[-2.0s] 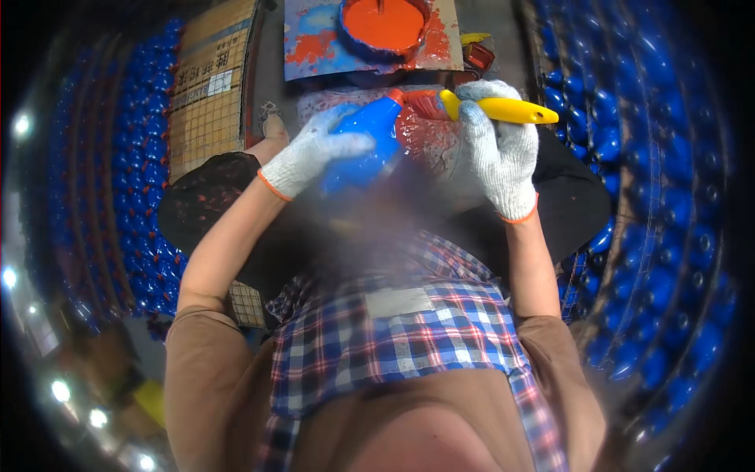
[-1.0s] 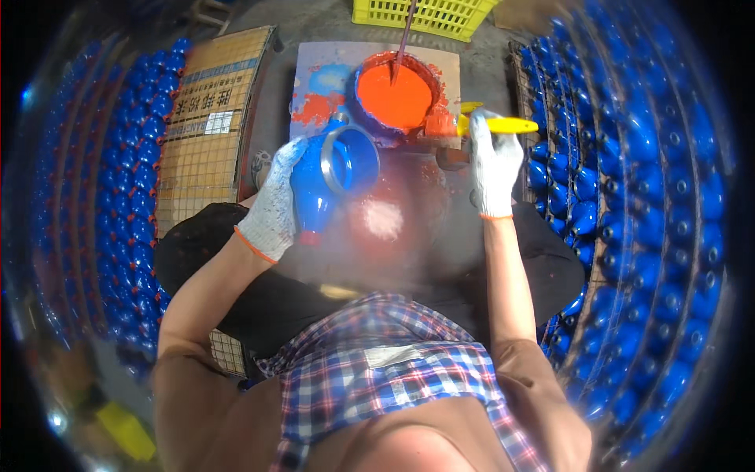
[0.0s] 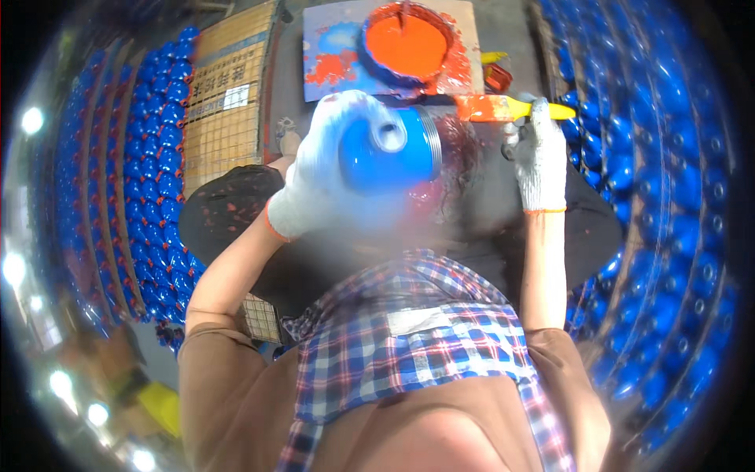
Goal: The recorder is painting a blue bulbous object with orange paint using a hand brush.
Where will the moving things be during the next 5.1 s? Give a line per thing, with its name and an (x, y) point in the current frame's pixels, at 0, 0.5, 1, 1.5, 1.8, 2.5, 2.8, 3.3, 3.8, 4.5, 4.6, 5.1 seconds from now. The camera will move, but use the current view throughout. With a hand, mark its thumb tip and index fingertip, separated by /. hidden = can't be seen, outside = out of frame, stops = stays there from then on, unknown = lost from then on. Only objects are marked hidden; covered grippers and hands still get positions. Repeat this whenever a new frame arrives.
yellow-handled paint brush: (514, 110) (463, 100) (528, 150) (486, 184) (473, 178) (468, 60) (460, 87) (501, 133) (500, 129) (546, 148) (553, 143) (553, 94)
blue bulbous metal housing: (387, 151) (414, 182) (411, 169) (402, 154) (392, 136) (402, 150) (398, 161) (397, 177) (363, 151) (404, 154) (394, 132) (164, 80)
left hand: (393, 187)/(382, 114) (385, 213)/(409, 222) (413, 190)/(417, 146) (390, 125)/(405, 122) (361, 100)/(401, 108) (399, 166)/(400, 125) (393, 177)/(396, 134) (369, 151)/(397, 140) (387, 143)/(431, 140) (410, 208)/(403, 106) (407, 183)/(389, 84) (134, 90)/(165, 48)
right hand: (538, 105)/(518, 99) (462, 104)/(460, 88) (494, 151)/(504, 125) (475, 207)/(480, 188) (474, 211)/(473, 191) (465, 52)/(468, 48) (449, 88)/(449, 81) (507, 145)/(506, 127) (511, 149)/(512, 130) (556, 155)/(560, 132) (560, 149)/(564, 128) (563, 99)/(570, 87)

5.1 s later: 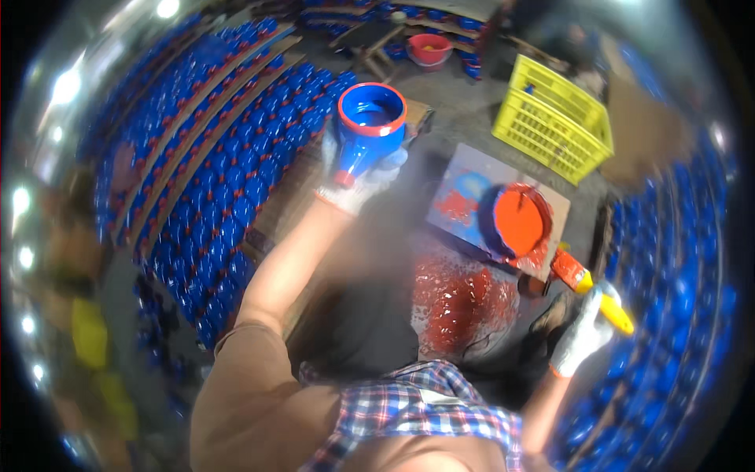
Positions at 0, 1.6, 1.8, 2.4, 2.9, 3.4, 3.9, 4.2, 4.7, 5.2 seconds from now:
yellow-handled paint brush: (590, 289) (577, 220) (631, 249) hidden hidden hidden (560, 238) (564, 286) (538, 269) (547, 283)
blue bulbous metal housing: hidden hidden hidden hidden hidden hidden (484, 283) (455, 277) (442, 285) (442, 285)
left hand: (340, 109)/(388, 106) (291, 222)/(275, 215) (317, 189)/(307, 175) (514, 220)/(527, 201) (504, 201)/(510, 190) (505, 243)/(518, 228) (482, 251)/(508, 263) (471, 286)/(491, 260) (451, 300)/(490, 277) (459, 299)/(491, 271)
right hand: (594, 294)/(602, 287) (573, 239)/(573, 218) (625, 233)/(623, 229) unknown

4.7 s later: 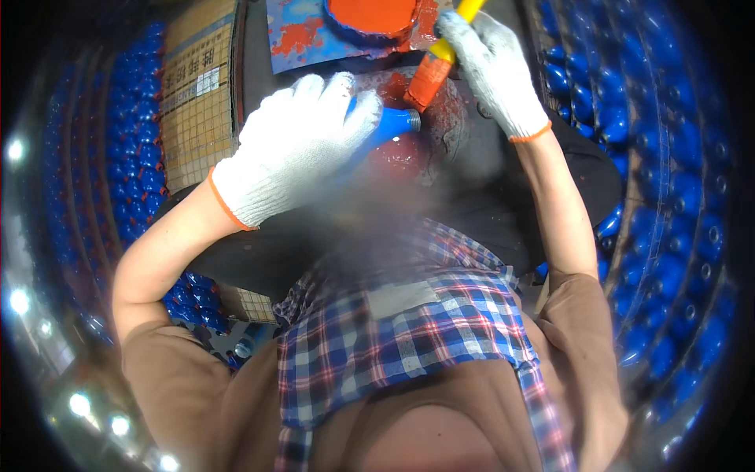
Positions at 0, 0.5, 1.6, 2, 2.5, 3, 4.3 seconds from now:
yellow-handled paint brush: (445, 50) (455, 58) (464, 83) (515, 63) (427, 8) (464, 29) (455, 103)
blue bulbous metal housing: (360, 132) (359, 133) (338, 132) (322, 87) (332, 126) (371, 102) (366, 101)
left hand: (339, 158)/(364, 98) (342, 154)/(358, 91) (346, 99)/(407, 82) (205, 50)/(318, 7) (309, 74)/(343, 71) (351, 125)/(372, 101) (350, 57)/(363, 54)
right hand: (448, 28)/(446, 33) (444, 64)/(438, 46) (475, 100)/(477, 78) (527, 70)/(526, 52) (416, 8)/(427, 9) (470, 17)/(464, 27) (441, 116)/(449, 96)

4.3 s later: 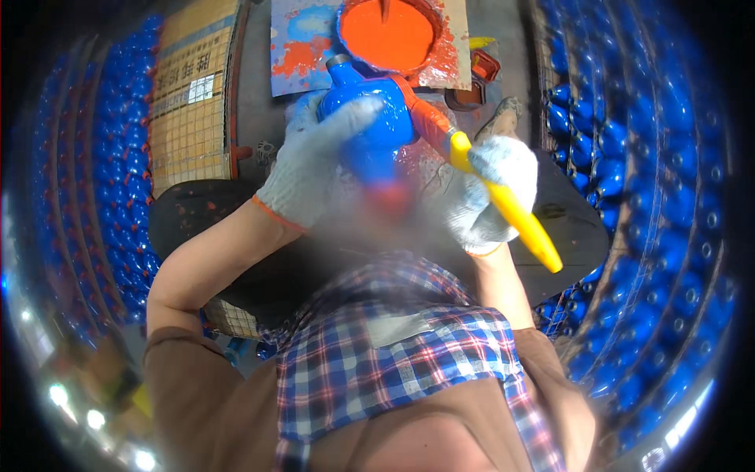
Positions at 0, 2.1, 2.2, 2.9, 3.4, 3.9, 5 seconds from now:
yellow-handled paint brush: (470, 163) (514, 76) (513, 64) (457, 86) (484, 122) (505, 111) (468, 27)
blue bulbous metal housing: (368, 124) (359, 130) (365, 129) (381, 143) (361, 157) (360, 122) (254, 75)
left hand: (374, 105)/(381, 93) (362, 111)/(372, 83) (376, 131)/(374, 87) (382, 169)/(375, 110) (326, 118)/(372, 114) (367, 138)/(381, 83) (169, 58)/(259, 18)
right hand: (453, 171)/(466, 157) (521, 84)/(506, 74) (514, 60)/(499, 57) (449, 83)/(446, 76) (497, 139)/(498, 117) (521, 130)/(516, 107) (470, 54)/(486, 18)

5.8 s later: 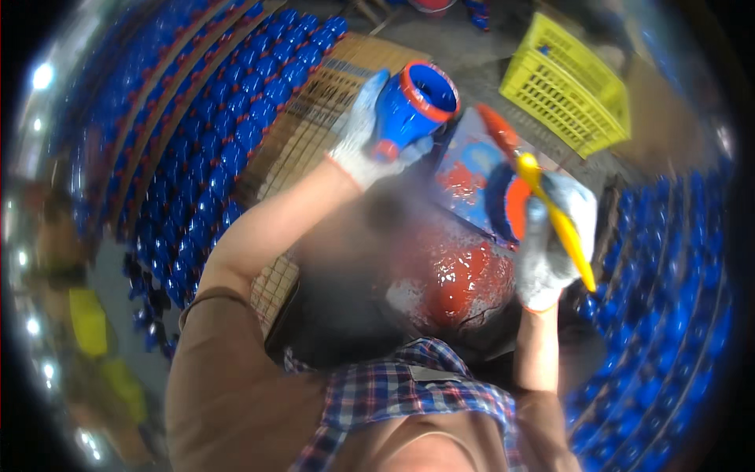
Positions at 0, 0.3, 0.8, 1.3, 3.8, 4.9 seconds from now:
yellow-handled paint brush: (537, 186) (559, 170) (562, 160) (561, 195) (562, 303) (539, 332)
blue bulbous metal housing: (413, 109) (322, 104) (243, 194) hidden hidden hidden
left hand: (383, 73)/(431, 88) (317, 94)/(350, 95) (273, 204)/(242, 194) (231, 201)/(214, 197) (454, 324)/(485, 279) (449, 322)/(462, 281)
right hand: (532, 202)/(542, 183) (560, 179)/(567, 163) (566, 167)/(574, 157) (547, 189)/(558, 168) (584, 311)/(572, 295) (532, 329)/(538, 319)

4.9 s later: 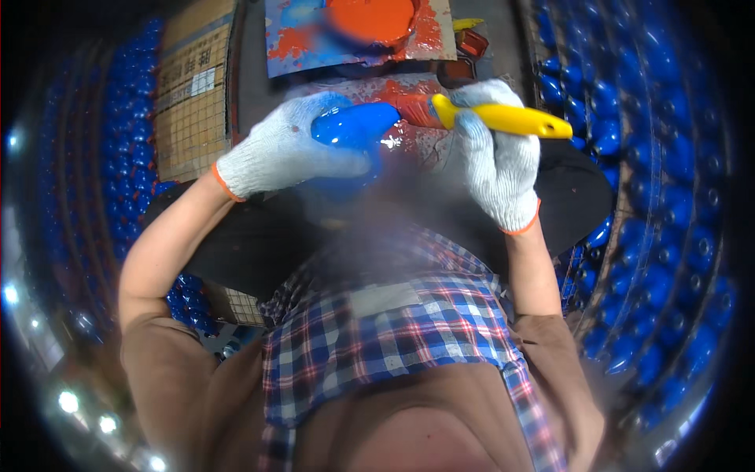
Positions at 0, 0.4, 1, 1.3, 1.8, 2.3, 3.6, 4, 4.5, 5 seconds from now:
yellow-handled paint brush: (474, 114) (467, 96) (466, 82) (508, 74) (440, 16) (454, 25) (448, 102) (422, 105) (466, 5) (420, 31)
blue bulbous metal housing: (348, 142) (340, 153) (324, 106) (299, 64) (321, 91) (330, 73) (347, 85) (344, 69) (362, 84) (363, 108)
left hand: (359, 170)/(355, 120) (318, 134)/(372, 130) (295, 116)/(370, 106) (206, 49)/(311, 20) (298, 48)/(336, 60) (342, 101)/(323, 44) (354, 69)/(349, 54) (309, 36)/(347, 44) (373, 111)/(366, 52) (359, 124)/(368, 68)
right hand: (462, 115)/(460, 99) (478, 111)/(479, 91) (478, 98)/(482, 77) (520, 87)/(521, 69) (437, 12)/(447, 15) (451, 21)/(457, 19) (438, 108)/(442, 96) (417, 136)/(422, 124) outside (419, 11)/(420, 13)

